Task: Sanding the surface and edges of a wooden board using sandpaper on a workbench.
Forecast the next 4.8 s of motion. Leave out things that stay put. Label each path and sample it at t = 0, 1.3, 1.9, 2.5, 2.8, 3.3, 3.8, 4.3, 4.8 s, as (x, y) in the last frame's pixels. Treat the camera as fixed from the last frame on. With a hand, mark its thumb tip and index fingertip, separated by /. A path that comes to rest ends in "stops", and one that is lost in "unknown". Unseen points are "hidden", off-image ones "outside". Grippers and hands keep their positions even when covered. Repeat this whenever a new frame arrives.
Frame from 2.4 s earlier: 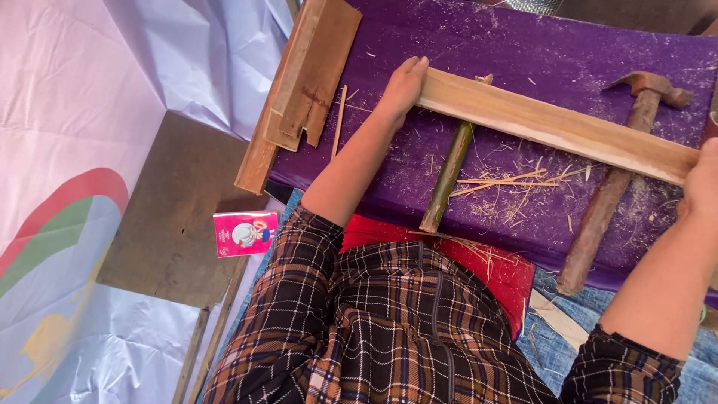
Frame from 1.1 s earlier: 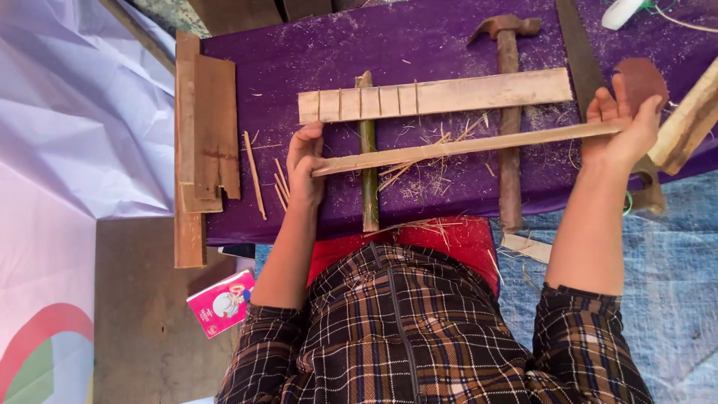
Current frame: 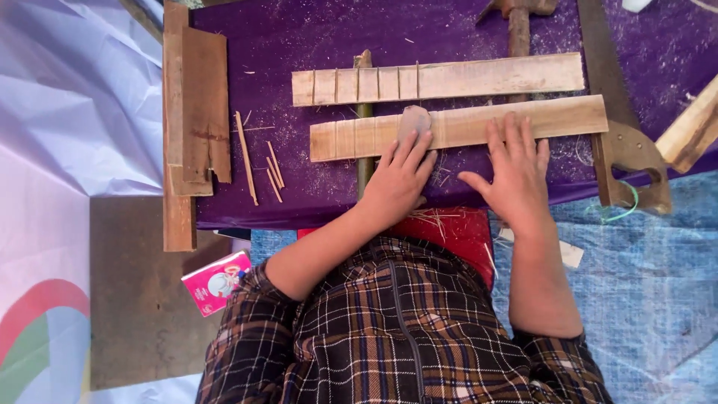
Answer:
plain tan wooden board: (460, 127) (455, 125) (454, 125) (452, 118) (448, 127) stops
piece of sandpaper: (414, 126) (454, 131) (400, 130) (370, 146) (433, 131) (330, 130) (332, 128) (421, 133) (398, 131)
left hand: (418, 201)/(434, 154) (448, 151)/(461, 134) (381, 157)/(396, 135) (375, 175)/(374, 151) (426, 154)/(442, 132) (335, 155)/(335, 132) (316, 157)/(329, 126) (405, 166)/(425, 129) (390, 155)/(393, 133)
right hand: (459, 175)/(490, 122) (464, 169)/(487, 126) (467, 164)/(486, 124) (492, 107)/(490, 98) (471, 113)/(472, 104) (473, 105)/(471, 99) (474, 107)/(470, 102) (487, 98)/(476, 97) (506, 94)/(494, 89)

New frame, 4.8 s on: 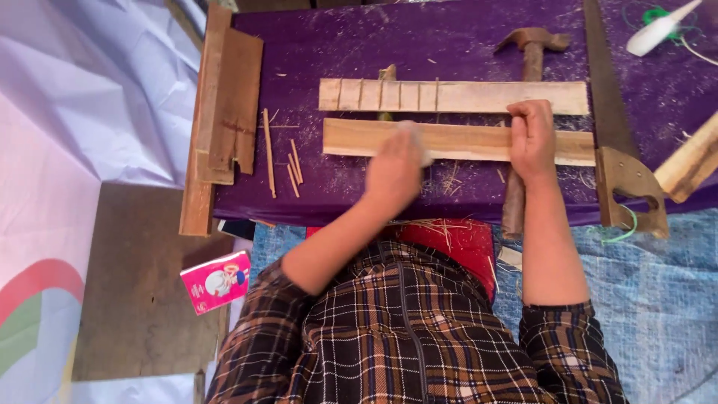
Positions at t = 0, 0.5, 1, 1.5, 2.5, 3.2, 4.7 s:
piece of sandpaper: (416, 140) (375, 143) (482, 155) (331, 140) (423, 153) (420, 160) (564, 144)
left hand: (406, 162)/(411, 142) (369, 164)/(376, 146) (476, 174)/(484, 157) (334, 166)/(333, 139) (411, 177)/(431, 151) (413, 161)/(423, 162) (408, 167)/(406, 133)
right hand: (520, 114)/(509, 109) (522, 118)/(515, 101) (520, 119)/(514, 101) (517, 115)/(511, 97) (511, 116)/(504, 99) (506, 137)/(514, 96) (563, 171)/(559, 154)

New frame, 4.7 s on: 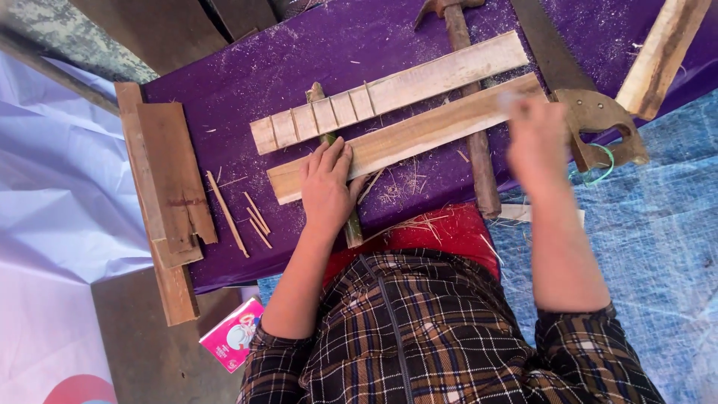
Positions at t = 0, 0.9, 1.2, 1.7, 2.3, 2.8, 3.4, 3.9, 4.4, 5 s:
plain tan wooden board: (406, 138) (404, 137) (406, 136) (404, 125) (403, 115) (395, 116) (405, 112) (403, 114) (401, 122) (401, 141)
piece of sandpaper: (510, 103) (503, 95) (427, 131) (468, 89) (505, 57) (394, 95) (551, 42) (512, 52) (422, 83) (409, 120)
left hand: (365, 179)/(349, 147) (362, 180)/(348, 148) (360, 174)/(348, 146) (359, 154)/(341, 153) (355, 135)/(331, 147) (345, 142)/(331, 137) (355, 136)/(329, 140) (355, 136)/(327, 141) (346, 140)/(327, 135) (381, 187)/(363, 135)
right hand: (518, 132)/(509, 115) (515, 122)/(503, 104) (446, 157)/(425, 141) (494, 123)/(457, 85) (528, 102)/(506, 52) (414, 127)/(389, 100) (567, 93)/(557, 39) (526, 86)/(502, 49) (426, 110)/(404, 86) (421, 149)/(398, 128)

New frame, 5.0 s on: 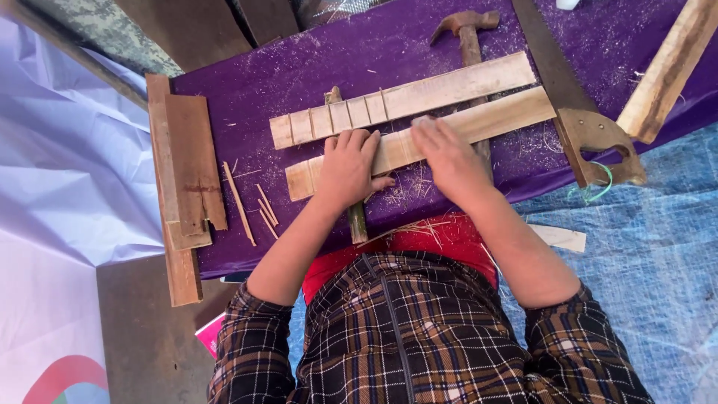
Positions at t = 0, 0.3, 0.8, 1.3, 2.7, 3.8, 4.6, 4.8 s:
plain tan wooden board: (413, 144) (415, 145) (421, 138) (419, 137) (416, 121) (419, 146) stops
piece of sandpaper: (422, 122) (428, 131) (411, 145) (512, 98) (509, 70) (533, 103) (496, 94) (446, 128)
left hand: (390, 186)/(377, 135) (385, 177)/(378, 135) (382, 172)/(378, 136) (380, 163)/(377, 139) (369, 143)/(370, 133) (400, 177)/(374, 139) (398, 172)/(368, 139) (385, 168)/(363, 138)
right hand: (431, 151)/(411, 129) (447, 162)/(416, 140) (424, 176)/(405, 156) (522, 128)/(505, 104) (513, 96)/(497, 73) (539, 138)/(526, 104) (501, 133)/(489, 101) (466, 161)/(440, 137)

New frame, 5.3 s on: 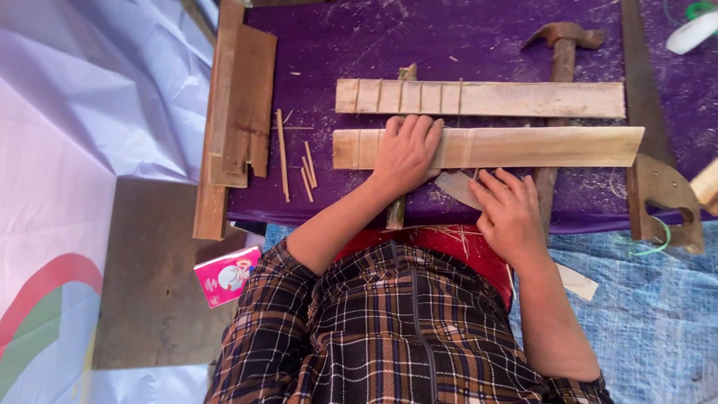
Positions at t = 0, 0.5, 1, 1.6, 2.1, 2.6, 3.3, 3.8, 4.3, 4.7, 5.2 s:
plain tan wooden board: (488, 147) (494, 171) (491, 167) (486, 169) (486, 169) (486, 169) (486, 169) (486, 169) (487, 166) (487, 148) (488, 148)
pale wooden board with cross strips: (480, 99) (480, 99) (480, 99) (475, 99) (481, 104) (478, 103) (497, 113) stops
piece of sandpaper: (458, 187) (470, 198) stops
left hand: (434, 164)/(438, 123) (445, 184)/(454, 136) (395, 116)/(368, 81) (348, 96)/(343, 86) (352, 105)/(346, 92) (346, 94)/(346, 93) (354, 100)/(365, 97) (341, 81)/(362, 87) (361, 136)/(360, 128) (357, 125)/(357, 118) (357, 125)/(356, 117)
right hand: (484, 206)/(470, 180) (484, 197)/(492, 156) (480, 192)/(488, 155) (534, 253)/(521, 246) (471, 256)/(465, 248) (465, 249)/(461, 244) (469, 248)/(465, 242) (468, 247)/(464, 240) (468, 245)/(464, 241) (470, 245)/(466, 241) (460, 253)/(455, 247)

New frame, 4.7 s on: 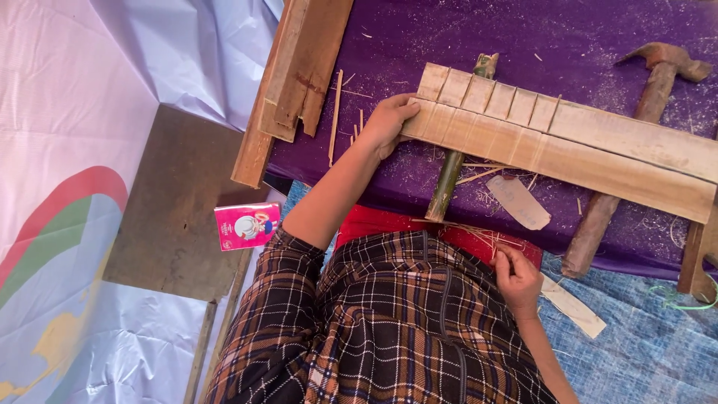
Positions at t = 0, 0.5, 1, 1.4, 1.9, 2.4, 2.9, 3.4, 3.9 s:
plain tan wooden board: (553, 158) (556, 159) (565, 156) (561, 158) (550, 158) (555, 156) (568, 155) (582, 155) (553, 163)
piece of sandpaper: (518, 202) (518, 202) (513, 194) (549, 192) (662, 161) (518, 149) (529, 143) outside (713, 204)
left hand: (418, 103)/(418, 96) (420, 102)/(419, 95) (410, 106)/(419, 99) (407, 118)/(415, 112) (403, 123)/(408, 116) (402, 120)/(406, 113) (411, 120)/(419, 109) (414, 143)/(429, 124) (426, 135)/(436, 87)
right hand: (500, 253)/(496, 248) (490, 258)/(487, 251) (537, 225)/(526, 197) (579, 215)/(575, 212) (622, 191)/(649, 163) (512, 172)/(509, 148) (520, 185)/(515, 150) (675, 180)/(710, 157) (686, 235)/(702, 210)

